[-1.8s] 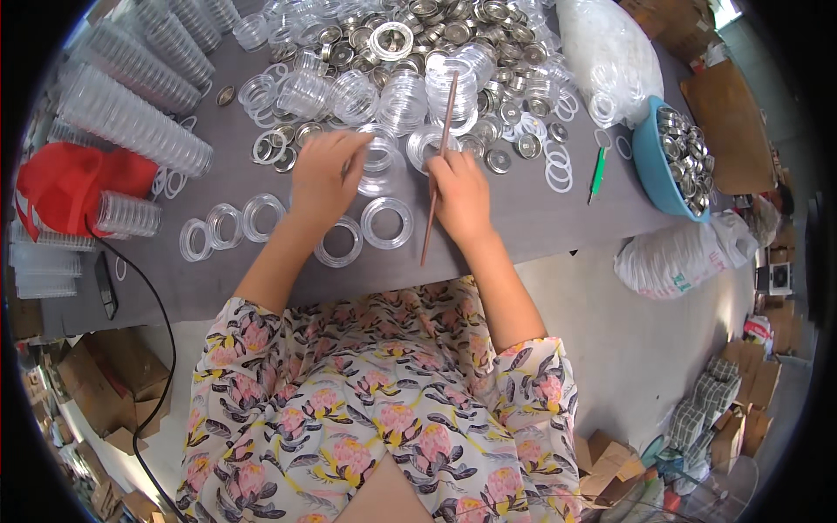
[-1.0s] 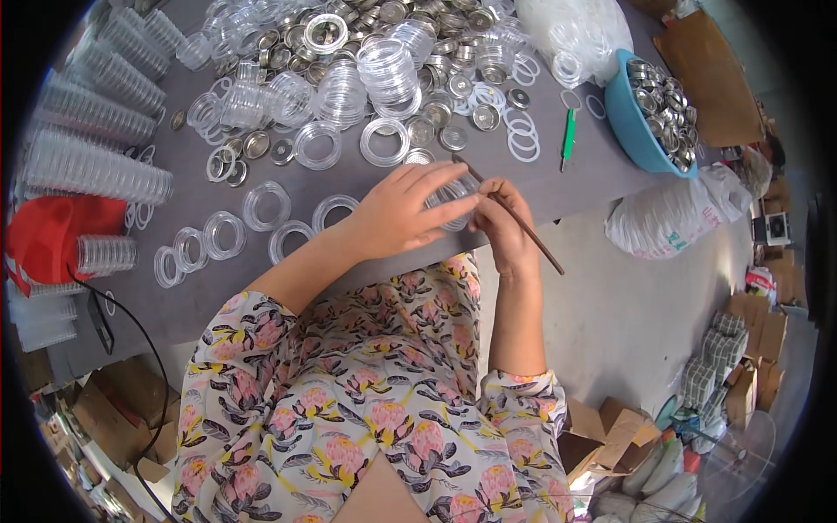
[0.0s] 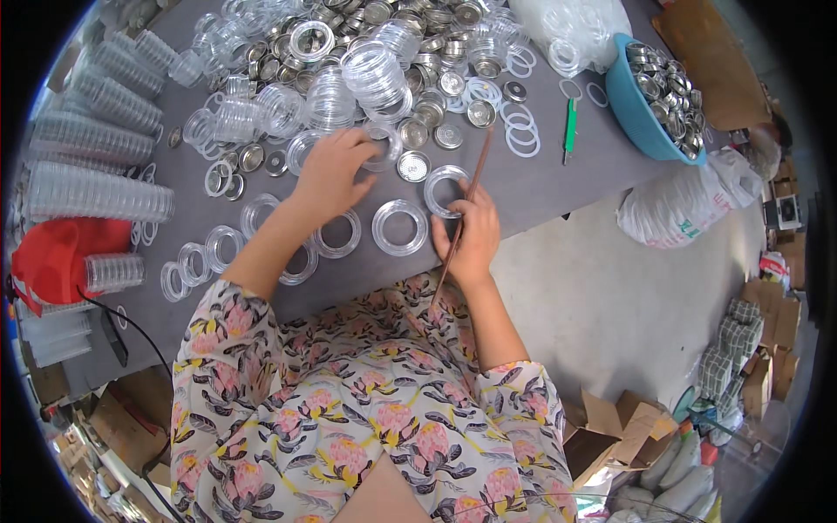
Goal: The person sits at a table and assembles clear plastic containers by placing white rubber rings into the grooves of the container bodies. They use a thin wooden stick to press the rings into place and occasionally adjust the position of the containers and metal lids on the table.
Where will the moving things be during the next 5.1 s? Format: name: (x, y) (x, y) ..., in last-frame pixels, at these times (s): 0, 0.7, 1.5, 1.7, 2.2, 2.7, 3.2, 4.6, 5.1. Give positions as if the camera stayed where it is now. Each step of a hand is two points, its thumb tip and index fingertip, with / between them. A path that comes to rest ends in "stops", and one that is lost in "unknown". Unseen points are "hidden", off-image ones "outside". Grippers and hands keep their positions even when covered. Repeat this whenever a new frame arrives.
thin wooden stick: (462, 222) (463, 220) (466, 219) (466, 223) (467, 223) (468, 222) (469, 220) (488, 209) (495, 185)
clear plastic container body: (449, 191) (450, 193) (453, 193) (453, 194) (453, 195) (453, 193) (452, 197) (475, 196) (468, 206)
clear plastic container body: (378, 146) (357, 177) (375, 159) stops
clear plastic container body: (307, 153) (307, 153) (331, 184) stops
clear plastic container body: hidden hidden hidden (277, 108) (269, 143) (284, 162) (333, 188) stops
stack of clear container bodies: (331, 99) (331, 99) (331, 99) (331, 99) (331, 99) (331, 99) (331, 99) (373, 93) (377, 83)
left hand: (373, 182)/(378, 160) (346, 161)/(351, 136) (336, 198)/(334, 186) (284, 115)/(266, 88) (254, 142)/(260, 134) (291, 190)/(292, 177) (281, 122)/(281, 109) (368, 105)/(351, 72) (368, 87)/(357, 73)
right hand: (438, 218)/(455, 208) (439, 217)/(457, 207) (442, 217)/(458, 209) (443, 217)/(460, 208) (444, 218)/(460, 210) (444, 216)/(460, 208) (444, 218)/(460, 210) (479, 203)/(482, 195) (495, 145)/(492, 123)

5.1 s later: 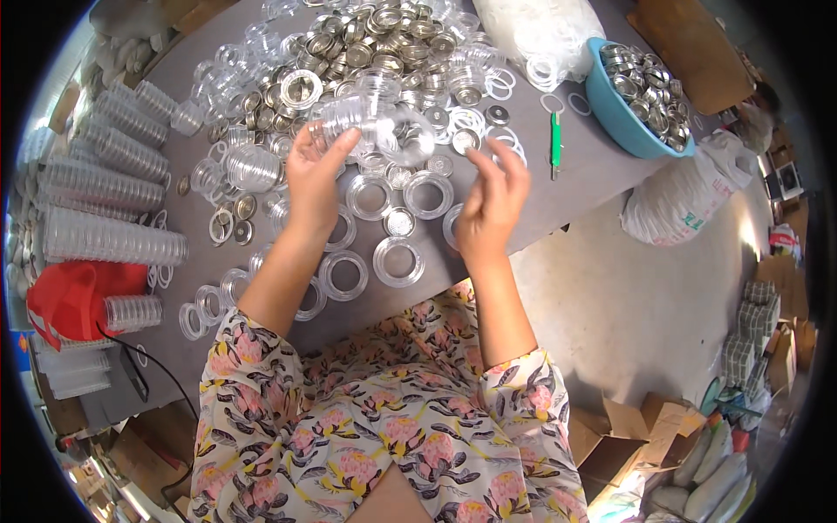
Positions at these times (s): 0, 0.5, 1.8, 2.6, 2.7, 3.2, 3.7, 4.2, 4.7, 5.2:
thin wooden stick: (479, 209) (492, 162) (569, 223) (540, 219) (547, 221) (506, 223) (437, 228) (357, 300) (357, 287) (354, 286)
stack of clear container bodies: (360, 127) (442, 138) (469, 175) hidden hidden hidden hidden hidden hidden hidden
clear plastic container body: hidden hidden (544, 189) (548, 187) (555, 187) (523, 186) stops
white rubber ring: (221, 225) (221, 225) (221, 225) (221, 225) (221, 225) (221, 225) (218, 227) (207, 238) (190, 319) hidden
left hand: (352, 132)/(341, 118) (419, 133)/(432, 129) (463, 155)/(466, 145) (495, 195)/(512, 180) (493, 188)/(506, 175) (481, 201)/(488, 175) (210, 220)/(205, 213) (203, 251)/(198, 243) (201, 320)/(197, 314) (206, 291)/(202, 284)
right hand: (474, 172)/(469, 151) (454, 153)/(462, 144) (551, 201)/(553, 189) (524, 202)/(512, 205) (539, 210)/(532, 203) (545, 208)/(546, 180) (442, 286)/(439, 264) (356, 330)/(349, 315) (356, 322)/(353, 308) (354, 318)/(348, 308)

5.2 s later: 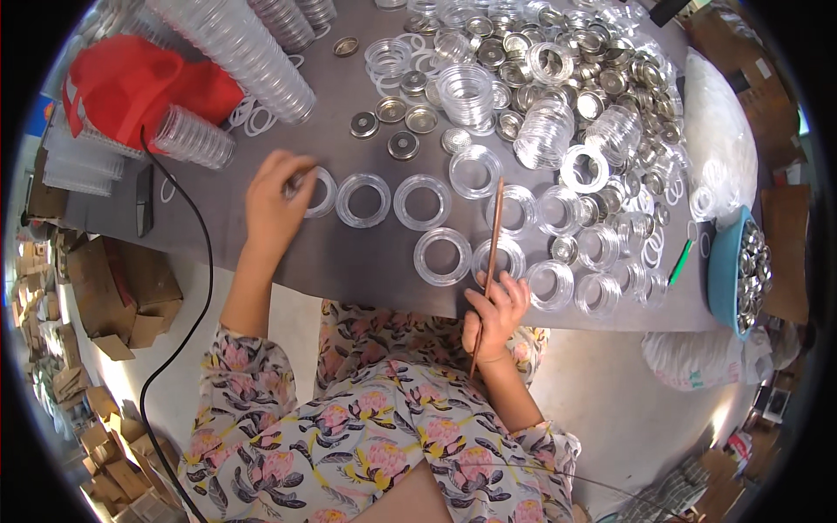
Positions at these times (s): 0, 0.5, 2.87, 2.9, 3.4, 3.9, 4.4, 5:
thin wooden stick: (488, 277) (478, 277) hidden hidden (461, 291) (477, 292) (493, 297) (501, 300)
white rubber ring: hidden (378, 74) (297, 182) (292, 183) (264, 182) (369, 184) (362, 194) (359, 204)
white rubber ring: hidden hidden (400, 269) (402, 273) (428, 291) (440, 280) (453, 291) (437, 254)
white rubber ring: hidden hidden hidden hidden (427, 331) (445, 324) (467, 333) (480, 329)
left hand: (315, 176)/(315, 165) (381, 89)/(367, 74) (286, 214)/(275, 195) (285, 215)/(273, 194) (244, 196)/(241, 193) (337, 189)/(331, 183) (338, 192)/(331, 186) (411, 257)/(412, 246)
right hand: (468, 307)/(466, 293) (458, 307)/(457, 294) (416, 278)/(419, 264) (417, 281)/(421, 264) (449, 287)/(442, 285) (466, 285)/(459, 278) (479, 297)/(473, 290) (490, 298)/(485, 278)

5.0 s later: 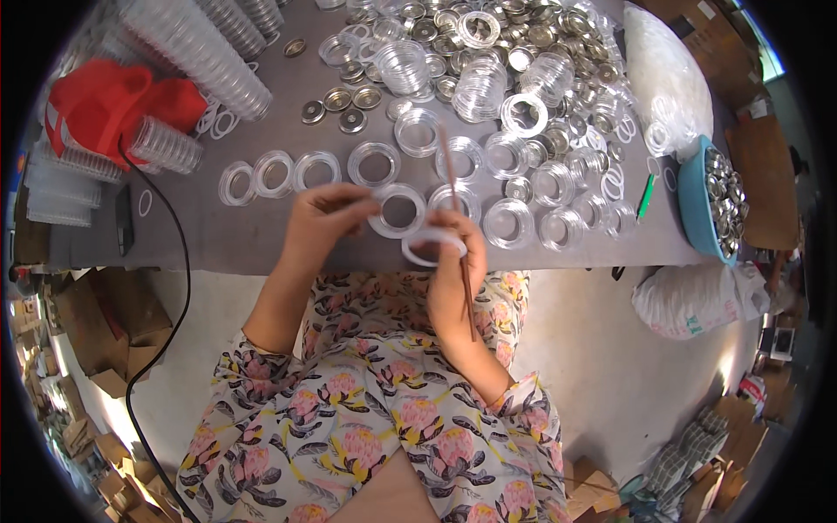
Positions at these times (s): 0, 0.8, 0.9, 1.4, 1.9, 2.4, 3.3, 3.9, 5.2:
thin wooden stick: (459, 235) (479, 225) (475, 225) (502, 219) (518, 221) (520, 222) (519, 226) (531, 228) (501, 212)
white rubber ring: (396, 211) (374, 163) stops
white rubber ring: (433, 246) (463, 257) (455, 249) (422, 126) (418, 123) (415, 120) (421, 128) stops
left hand: (370, 213)/(370, 204) (377, 191)/(383, 175) (417, 238)/(422, 216) (392, 128)/(393, 129) (405, 112)/(402, 108) (402, 107)/(396, 108) (403, 115)/(397, 111) (346, 54)/(344, 54) (336, 53)/(333, 42)
right hand: (448, 234)/(440, 217) (460, 209)/(461, 206) (461, 203)/(465, 200) (462, 218)/(483, 215) (481, 219)/(499, 217) (482, 219)/(501, 217) (482, 222)/(498, 221) (494, 225)/(509, 226) (476, 214)/(488, 210)

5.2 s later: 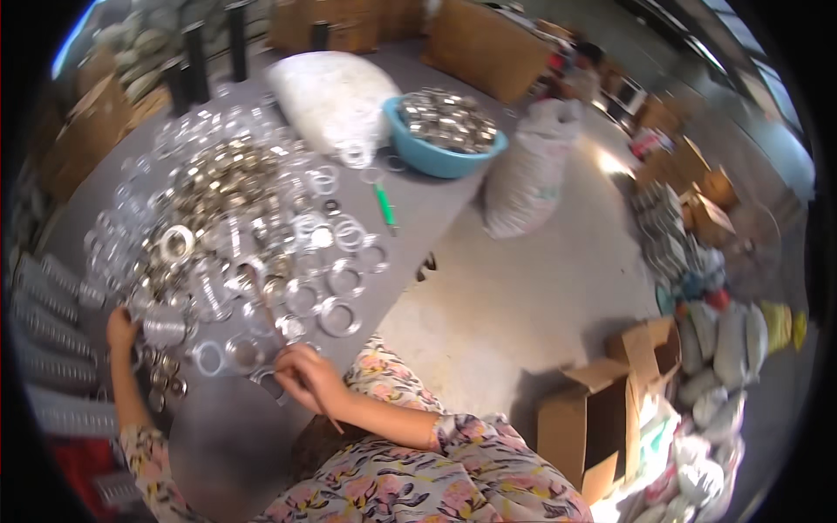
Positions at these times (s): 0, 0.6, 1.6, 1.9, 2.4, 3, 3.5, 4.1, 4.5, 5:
thin wooden stick: (290, 360) (238, 310) (280, 348) (283, 350) (300, 359) (320, 348) (332, 340) (331, 345) (306, 364) (308, 353)
white rubber ring: hidden (137, 329) (226, 351) (231, 347) (247, 413) stops
white rubber ring: hidden hidden (266, 353) (272, 352) (250, 386) (253, 378) (272, 383) stops
white rubber ring: hidden hidden (272, 346) (278, 346) (299, 358) (321, 349) (331, 341) (328, 344) (303, 363) (259, 355)
white rubber ring: hidden hidden (263, 365) (267, 365) (284, 379) (308, 367) (320, 358) (317, 361) (289, 382) (286, 366)
left hand: (136, 325)/(128, 317) (147, 341)/(143, 333) (220, 370)/(221, 361) (231, 367)/(229, 358) (234, 419)/(232, 418) (267, 395)/(259, 387) (282, 401)/(280, 390) (265, 394)/(255, 385) (282, 381)/(277, 371) (239, 373)/(245, 371)
right hand: (280, 377)/(281, 369) (214, 372)/(224, 319) (267, 343)/(258, 341) (272, 346)/(261, 335) (292, 355)/(280, 352) (314, 345)/(303, 340) (325, 337)/(313, 333) (320, 342)/(309, 337) (291, 368)/(289, 369) (315, 354)/(305, 367)

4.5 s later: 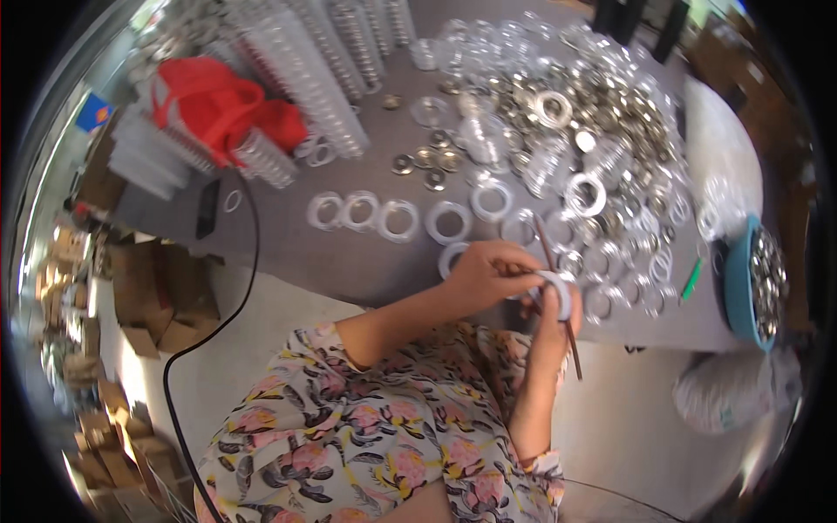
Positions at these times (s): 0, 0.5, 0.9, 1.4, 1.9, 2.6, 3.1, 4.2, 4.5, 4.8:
thin wooden stick: (561, 298) (580, 296) (601, 306) (599, 306) (596, 309) (624, 319) (623, 317) (616, 307) (616, 306) (622, 310)
white rubber ring: (551, 293) (530, 245) (521, 226) (524, 221) (523, 230) stops
white rubber ring: (556, 297) (572, 288) (593, 294) (591, 293) (587, 291) (568, 212) (562, 225) stops
stack of clear container bodies: (481, 136) (481, 136) (481, 136) (481, 136) (481, 136) (481, 136) (481, 136) (470, 126) (466, 121) (473, 120)
left hand: (534, 285)/(539, 275) (508, 237)/(509, 242) (510, 214)/(507, 209) (511, 211)/(510, 204) (515, 226)/(520, 210) (549, 205)/(547, 198) (536, 233)/(544, 230) (486, 165)/(493, 165) (478, 169)/(484, 164) (485, 161)/(485, 157)
right hand: (549, 286)/(544, 284) (586, 304)/(562, 300) (604, 310)/(579, 303) (604, 309)/(578, 302) (597, 306)/(575, 298) (626, 327)/(612, 301) (624, 326)/(609, 302) (617, 317)/(601, 294) stops

